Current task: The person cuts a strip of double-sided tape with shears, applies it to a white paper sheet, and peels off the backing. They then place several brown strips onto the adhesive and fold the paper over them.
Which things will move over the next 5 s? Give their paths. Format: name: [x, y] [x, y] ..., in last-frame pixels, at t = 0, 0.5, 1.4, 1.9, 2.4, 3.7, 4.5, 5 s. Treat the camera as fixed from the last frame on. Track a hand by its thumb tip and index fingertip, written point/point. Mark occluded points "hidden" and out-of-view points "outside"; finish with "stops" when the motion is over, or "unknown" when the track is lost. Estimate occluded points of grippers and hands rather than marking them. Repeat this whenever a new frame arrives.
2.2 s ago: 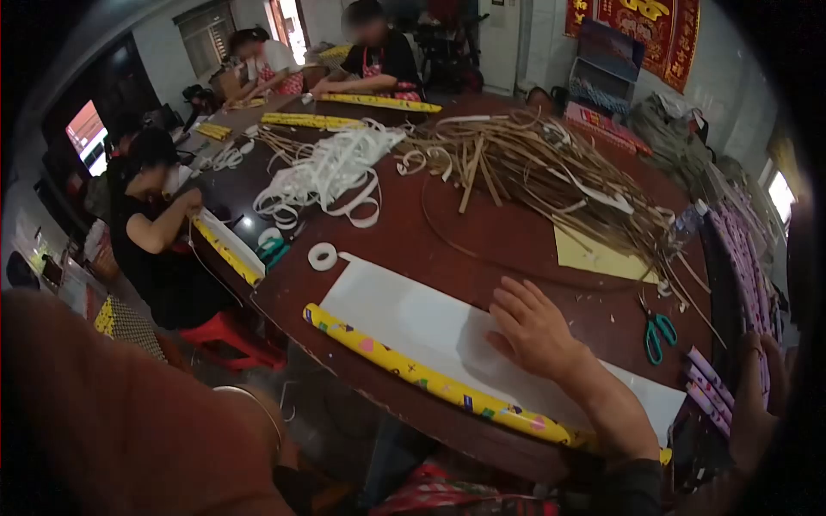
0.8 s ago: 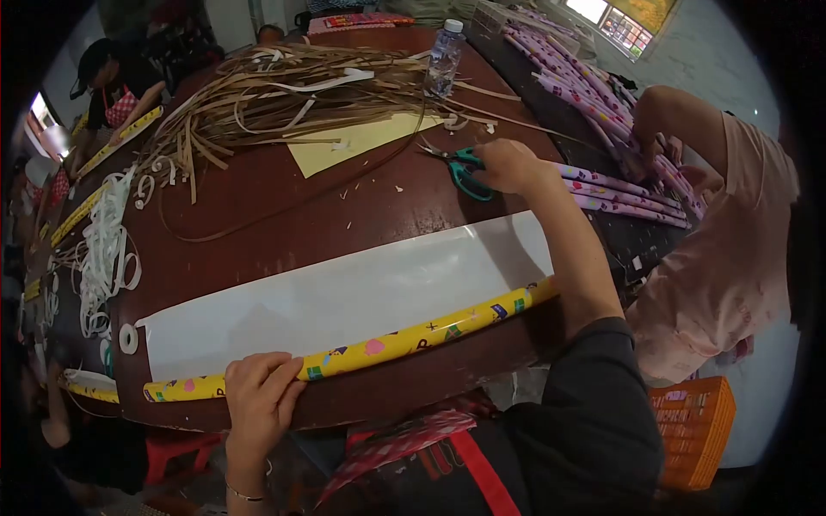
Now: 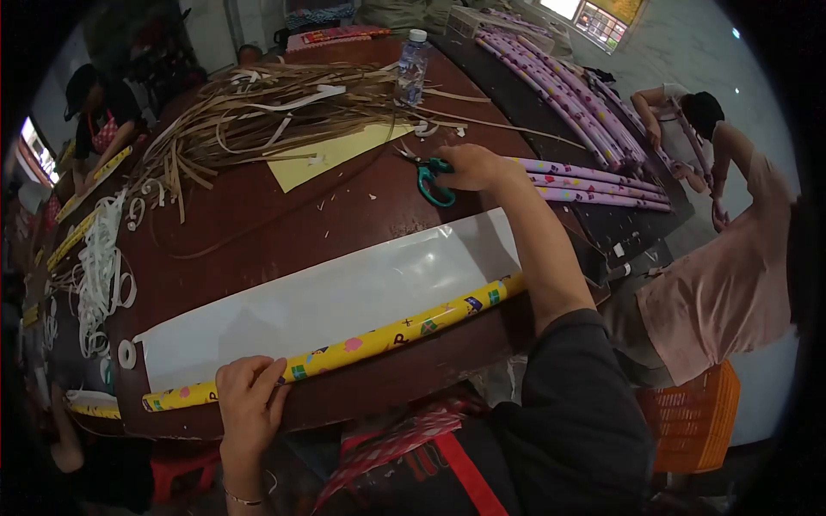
teal-handled shears: [430, 174] [428, 174] [191, 255] [155, 327] [159, 350] [158, 359] [164, 401] [170, 391]
white double-sided tape roll: [126, 353] [126, 353] [126, 353] [130, 358] [135, 340] [105, 350] [139, 391] [152, 377]
partly rolled yellow wrapping paper with white back: [338, 312] [338, 312] [338, 312] [338, 312] [338, 312] [338, 312] [292, 316] [259, 318]
left hand: [286, 389]/[281, 365] [282, 385]/[274, 367] [288, 382]/[280, 364] [134, 364]/[124, 357] [129, 353]/[121, 339] [99, 351]/[96, 355] [140, 407]/[131, 403] [127, 369]/[130, 363]
right hand: [443, 181]/[437, 157] [439, 188]/[440, 163] [217, 253]/[196, 214] [176, 328]/[165, 306] [185, 355]/[166, 328] [181, 363]/[166, 336] [186, 407]/[160, 381] [188, 397]/[170, 371]

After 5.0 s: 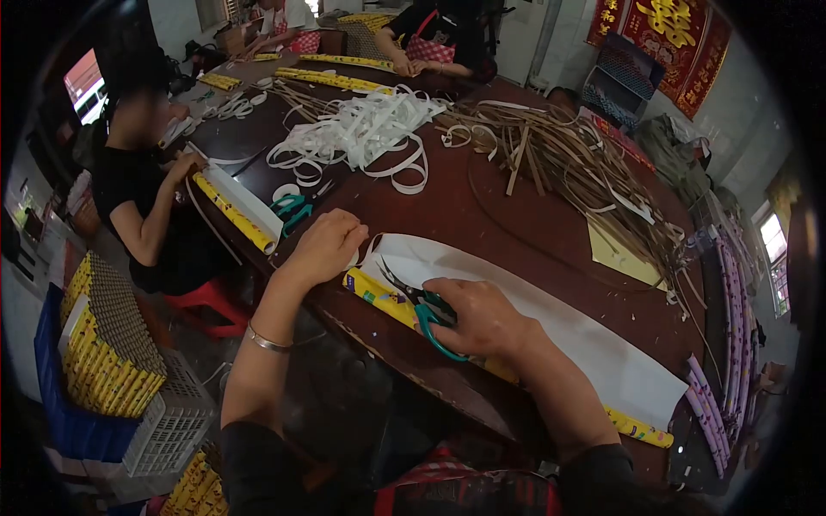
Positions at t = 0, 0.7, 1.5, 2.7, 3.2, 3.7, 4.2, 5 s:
left hand: [359, 232]/[360, 229] [391, 233]/[374, 237] [373, 232]/[376, 223] [382, 285]/[380, 255] stops

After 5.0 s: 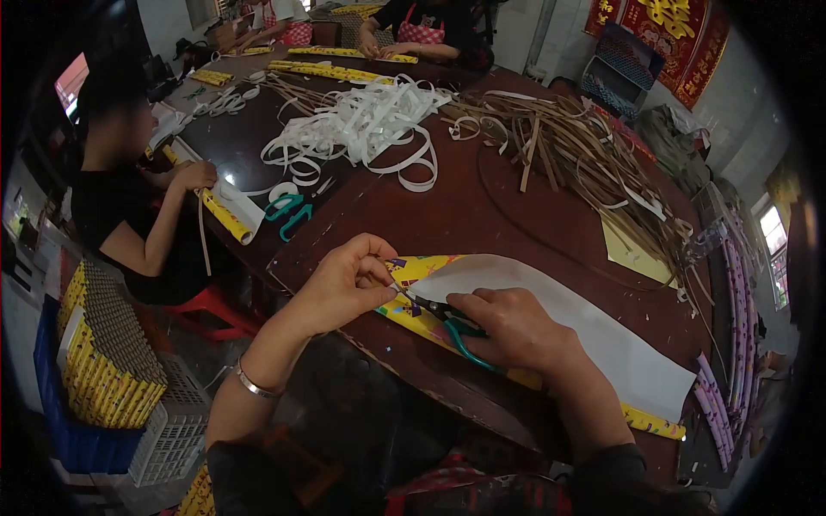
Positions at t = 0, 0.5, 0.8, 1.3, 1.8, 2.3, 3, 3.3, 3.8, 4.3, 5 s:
teal-handled shears: [448, 320] [448, 317] [449, 316] [447, 312] [453, 301] [450, 302] [460, 284] [462, 281] [458, 285] [456, 292] [434, 286]
white double-sided tape roll: hidden hidden hidden [346, 267] [352, 278] [354, 268] [356, 267] [356, 267] [357, 266] [357, 268] [368, 271]
left hand: [393, 297]/[393, 261] [395, 296]/[395, 262] [391, 287]/[386, 259] [377, 236]/[363, 233] [387, 254]/[383, 250] [373, 232]/[374, 224] [406, 291]/[408, 284] [415, 296]/[413, 291] [407, 238]/[402, 239] [409, 243]/[403, 243] [402, 249]/[395, 249]
right hand: [454, 337]/[455, 309] [447, 336]/[460, 309] [443, 342]/[462, 309] [441, 337]/[458, 302] [442, 328]/[463, 292] [443, 332]/[460, 288] [463, 305]/[472, 269] [463, 304]/[474, 267] [462, 308]/[473, 277] [463, 315]/[467, 281] [450, 311]/[457, 286]

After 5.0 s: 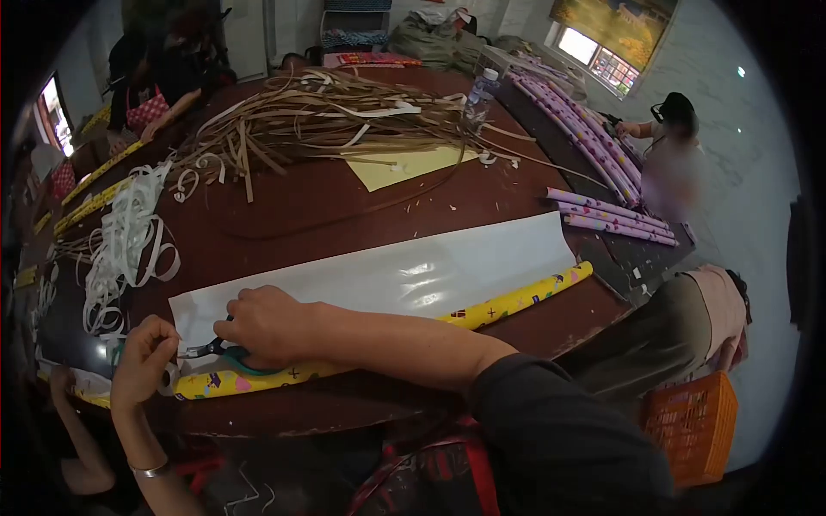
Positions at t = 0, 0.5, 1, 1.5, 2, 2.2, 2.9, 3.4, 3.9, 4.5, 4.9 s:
teal-handled shears: [219, 350] [226, 350] [240, 339] [235, 332] [230, 329] [224, 331] [200, 321] [203, 261] [367, 191] [352, 208] [350, 193]
white double-sided tape roll: [168, 379] [169, 378] [162, 380] [167, 376] [148, 347] [147, 343] [213, 238] [216, 244] [220, 251] stops
small white piece of tape: hidden hidden [165, 329] hidden hidden hidden hidden [217, 207] [299, 210] [324, 212] [331, 205]
left hand: [175, 343]/[173, 347] [173, 341]/[172, 347] [160, 330]/[163, 332] [156, 382]/[163, 382] [141, 344]/[139, 343] [136, 330]/[132, 327] [198, 210]/[193, 209] [203, 206]/[212, 209] [290, 201]/[295, 204] [315, 205]/[317, 209] [317, 203]/[323, 204]
right hand: [248, 357]/[237, 334] [248, 357]/[242, 339] [259, 352]/[239, 329] [250, 345]/[242, 321] [244, 343]/[233, 316] [238, 347]/[230, 320] [211, 337]/[197, 278] [213, 275]/[227, 208] [385, 191]/[380, 175] [371, 207]/[366, 198] [363, 197]/[361, 189]

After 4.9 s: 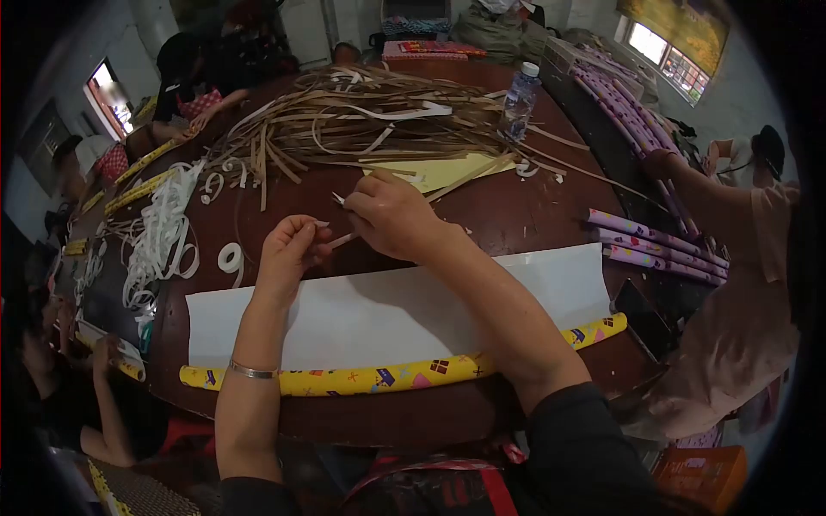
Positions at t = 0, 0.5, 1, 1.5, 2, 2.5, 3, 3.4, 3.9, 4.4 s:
teal-handled shears: [351, 209] [404, 211] [343, 207] [385, 218] stops
partly rolled yellow wrapping paper with white back: [394, 329] [394, 329] [394, 329] [394, 329] [394, 329] [394, 329] [412, 342] [395, 345] [375, 363] [377, 359]
small white piece of tape: [323, 224] [316, 225] [376, 214] [433, 204] [540, 245] [540, 251] [525, 260] [529, 234] [476, 245] [482, 241]
left hand: [308, 223]/[315, 223] [309, 226]/[316, 231] [307, 221]/[314, 225] [317, 227]/[321, 229] [350, 263]/[348, 263] [372, 297]/[371, 290] [407, 378]/[404, 345] [377, 409]/[383, 384] [328, 428]/[330, 404] [327, 425]/[329, 399]
right hand: [357, 217]/[355, 209] [333, 240]/[324, 231] [348, 215]/[348, 211] [448, 204]/[450, 203] [553, 246]/[554, 243] [547, 255]/[551, 253] [534, 266]/[537, 261] [541, 236]/[544, 235] [480, 241]/[484, 236] [496, 237]/[511, 225]

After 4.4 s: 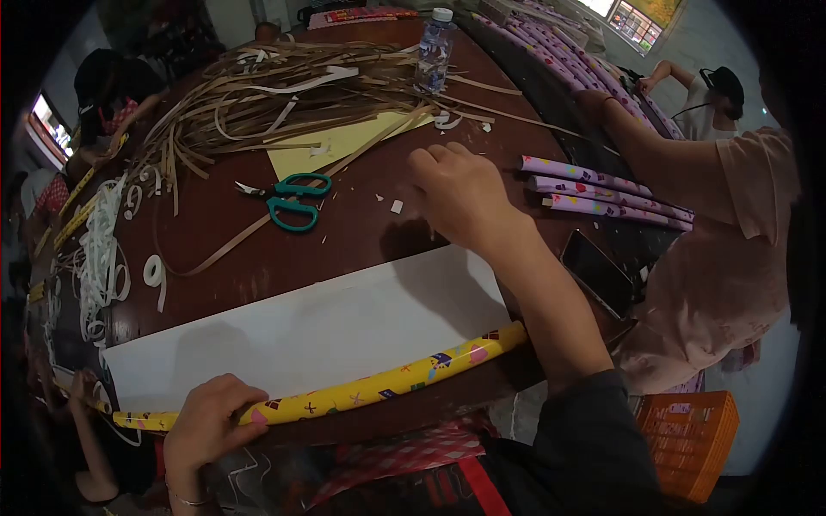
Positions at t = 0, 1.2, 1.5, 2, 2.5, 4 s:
left hand: [263, 430]/[260, 403] [401, 276]/[386, 270] [397, 276]/[386, 269] [399, 276]/[388, 272] [393, 275]/[386, 275] [390, 268]/[379, 273]
right hand: [406, 201]/[421, 185] [419, 388]/[407, 370] [429, 360]/[433, 306] [426, 354]/[430, 292] stops

